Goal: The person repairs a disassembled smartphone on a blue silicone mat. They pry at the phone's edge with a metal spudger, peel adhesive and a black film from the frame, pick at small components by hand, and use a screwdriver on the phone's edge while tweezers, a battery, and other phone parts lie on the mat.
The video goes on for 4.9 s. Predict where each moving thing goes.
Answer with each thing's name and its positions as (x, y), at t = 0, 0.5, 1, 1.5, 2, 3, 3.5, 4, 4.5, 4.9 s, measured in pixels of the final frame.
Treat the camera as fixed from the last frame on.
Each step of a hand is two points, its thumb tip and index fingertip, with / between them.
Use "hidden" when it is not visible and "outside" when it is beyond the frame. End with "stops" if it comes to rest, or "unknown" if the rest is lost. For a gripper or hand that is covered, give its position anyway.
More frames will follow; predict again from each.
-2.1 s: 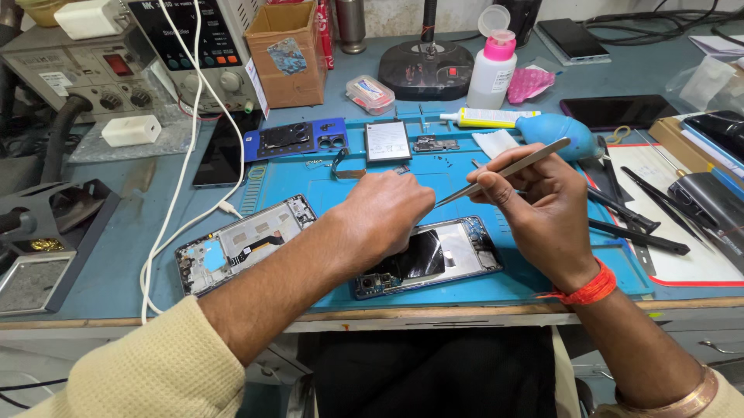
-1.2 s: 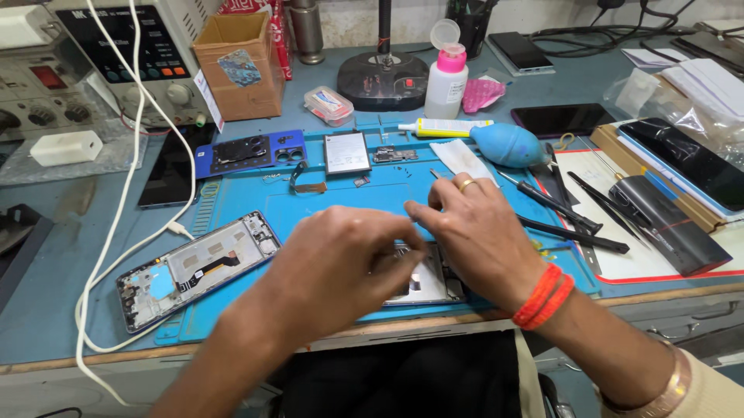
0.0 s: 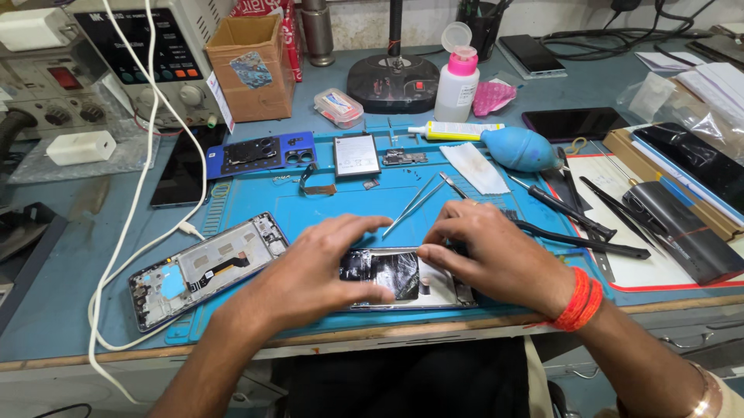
open phone with circuit boards and black film: (407, 279) (396, 279) (394, 280) (338, 258) (382, 291) (383, 283) (403, 278) stops
thin yellow adhesive strip: (548, 251) (548, 251) (548, 251) (548, 251) (496, 266) (495, 205) (434, 208) (438, 211) (441, 218) (441, 221)
left hand: (390, 299)/(386, 223) (348, 266)/(349, 198) (356, 255)/(356, 245) (484, 262)/(510, 247) (484, 259)/(497, 256) (483, 209)/(491, 201) (429, 206)/(436, 199) (429, 230)/(439, 207) (422, 233)/(423, 227) (428, 235)/(420, 237)
right hand: (420, 255)/(428, 251) (392, 230)/(390, 234) (403, 242)/(416, 236) (390, 264)/(377, 227) (397, 259)/(386, 244) (404, 265)/(392, 256) (444, 215)/(436, 194) (467, 199)/(452, 196) (462, 217)/(452, 218) (464, 217)/(454, 219)

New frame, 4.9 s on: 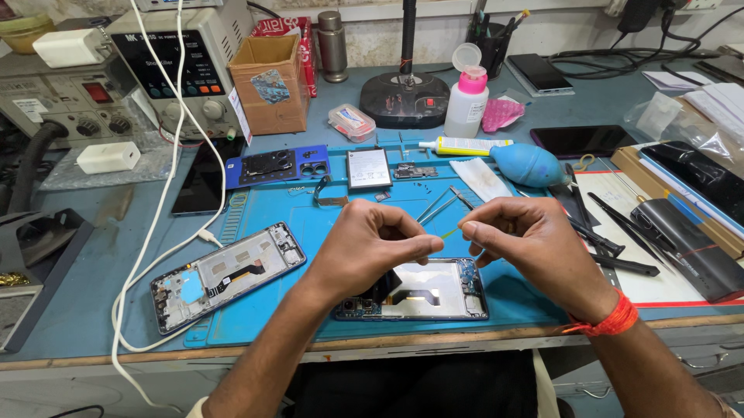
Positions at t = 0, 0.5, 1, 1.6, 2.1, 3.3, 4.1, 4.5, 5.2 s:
thin yellow adhesive strip: (450, 233) (432, 246) (425, 259) (423, 259) (419, 255) (417, 251) (409, 252) (412, 251) (417, 250)
left hand: (436, 247)/(429, 248) (409, 254)/(417, 238) (404, 265)/(404, 258) (397, 266)/(399, 254) (395, 264)/(400, 252) (385, 259)/(393, 252) (393, 258)/(395, 245) (394, 256)/(398, 225) (391, 258)/(392, 237)
right hand: (472, 230)/(462, 232) (460, 247)/(455, 247) (449, 260)/(453, 260) (441, 262)/(457, 259) (439, 259)/(455, 256) (450, 253)/(433, 248) (426, 262)/(425, 248) (413, 257)/(414, 246) (445, 256)/(453, 250)

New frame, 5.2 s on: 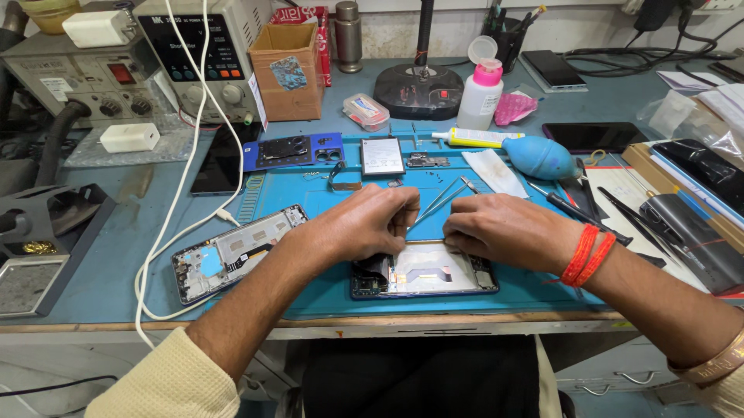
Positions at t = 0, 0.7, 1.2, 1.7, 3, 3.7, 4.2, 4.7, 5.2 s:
open phone with circuit boards and black film: (423, 271) (423, 271) (423, 271) (424, 270) (401, 244) (398, 247) (402, 243) stops
left hand: (397, 249)/(400, 228) (399, 243)/(409, 227) (387, 220)/(395, 213) (413, 328)/(391, 225) (321, 184)/(316, 175) (340, 184)/(340, 175) (407, 389)/(413, 384) (417, 417)/(422, 410) (385, 362)/(393, 357)
right hand: (451, 249)/(460, 243) (455, 246)/(449, 238) (470, 241)/(456, 229) (468, 295)/(454, 231) (441, 265)/(442, 233) stops

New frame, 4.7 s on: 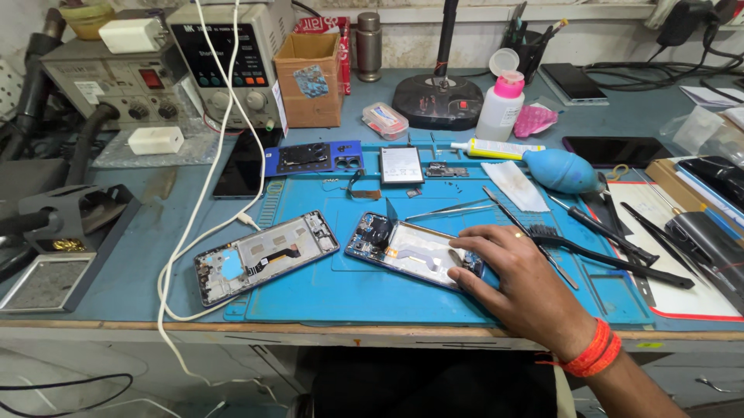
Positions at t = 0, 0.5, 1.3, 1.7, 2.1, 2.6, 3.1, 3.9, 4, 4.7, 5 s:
open phone with circuit boards and black film: (414, 252) (416, 252) (414, 258) (409, 260) (425, 276) stops
tiny metal phone component: hidden hidden hidden (353, 159) (466, 256) (470, 254) (474, 256) (473, 268) (474, 277) (476, 324) (479, 355)
left hand: outside (396, 372)/(404, 368) (336, 195)/(331, 190) (341, 157)/(339, 152) (465, 261)/(459, 262) (463, 254)/(465, 255) (467, 261)/(465, 258) (464, 273)/(463, 264) (464, 277)/(463, 267) (466, 326)/(460, 317) (463, 356)/(461, 342)
right hand: (455, 275)/(452, 245) (457, 276)/(454, 246) (490, 253)/(479, 236) (466, 268)/(458, 241) (492, 249)/(481, 235) (484, 262)/(478, 255) (489, 261)/(482, 253) (495, 281)/(488, 265) (494, 290)/(487, 275) (491, 344)/(491, 328) (492, 383)/(495, 367)

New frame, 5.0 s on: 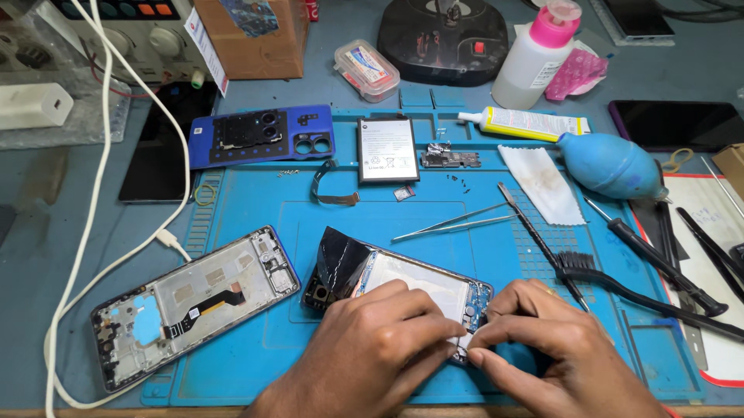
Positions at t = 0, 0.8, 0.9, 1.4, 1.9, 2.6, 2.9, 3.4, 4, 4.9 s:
tiny metal phone component: (467, 341) (476, 359) (479, 357) (475, 360) (476, 361) hidden hidden hidden hidden hidden
left hand: (451, 354)/(450, 336) (454, 381)/(464, 360) (454, 379)/(464, 361) (451, 368)/(459, 360) (448, 364)/(459, 357) (449, 367)/(456, 350) (454, 378)/(459, 352) (453, 373)/(463, 365) (451, 377)/(463, 364) (452, 383)/(460, 368)
right hand: (477, 363)/(482, 346) (499, 372)/(488, 355) (507, 372)/(487, 353) (507, 387)/(488, 360) (502, 381)/(488, 355) (483, 353)/(477, 332) (488, 376)/(490, 361) (490, 377)/(490, 363) (517, 394)/(492, 365) (519, 399)/(488, 367)

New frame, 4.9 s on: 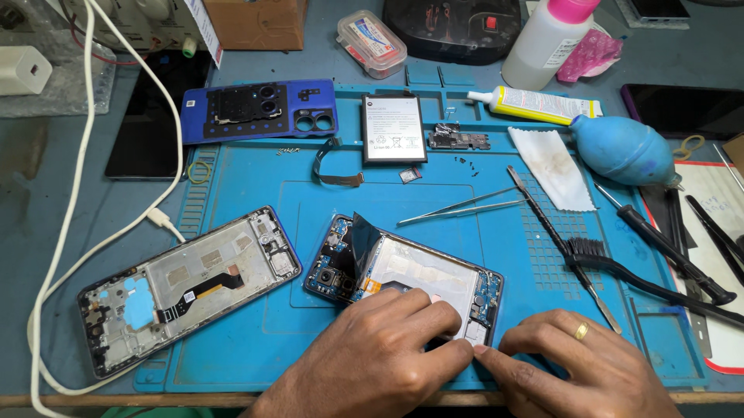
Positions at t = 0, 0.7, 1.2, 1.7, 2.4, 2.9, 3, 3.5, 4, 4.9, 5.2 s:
left hand: (448, 368)/(457, 353) (448, 368)/(448, 352) (438, 367)/(454, 346) (437, 360)/(449, 345) (429, 353)/(453, 335) (424, 360)/(452, 343) (423, 361)/(453, 344) (447, 368)/(456, 353) (442, 365)/(456, 349) (430, 364)/(446, 353) (426, 365)/(449, 353)
right hand: (511, 383)/(482, 352) (516, 393)/(488, 353) (507, 388)/(480, 353) (509, 391)/(475, 352) (515, 390)/(475, 356) (512, 403)/(477, 355) (513, 403)/(477, 351) (515, 409)/(478, 353) (519, 406)/(483, 355) (526, 392)/(474, 351) (524, 392)/(476, 352)

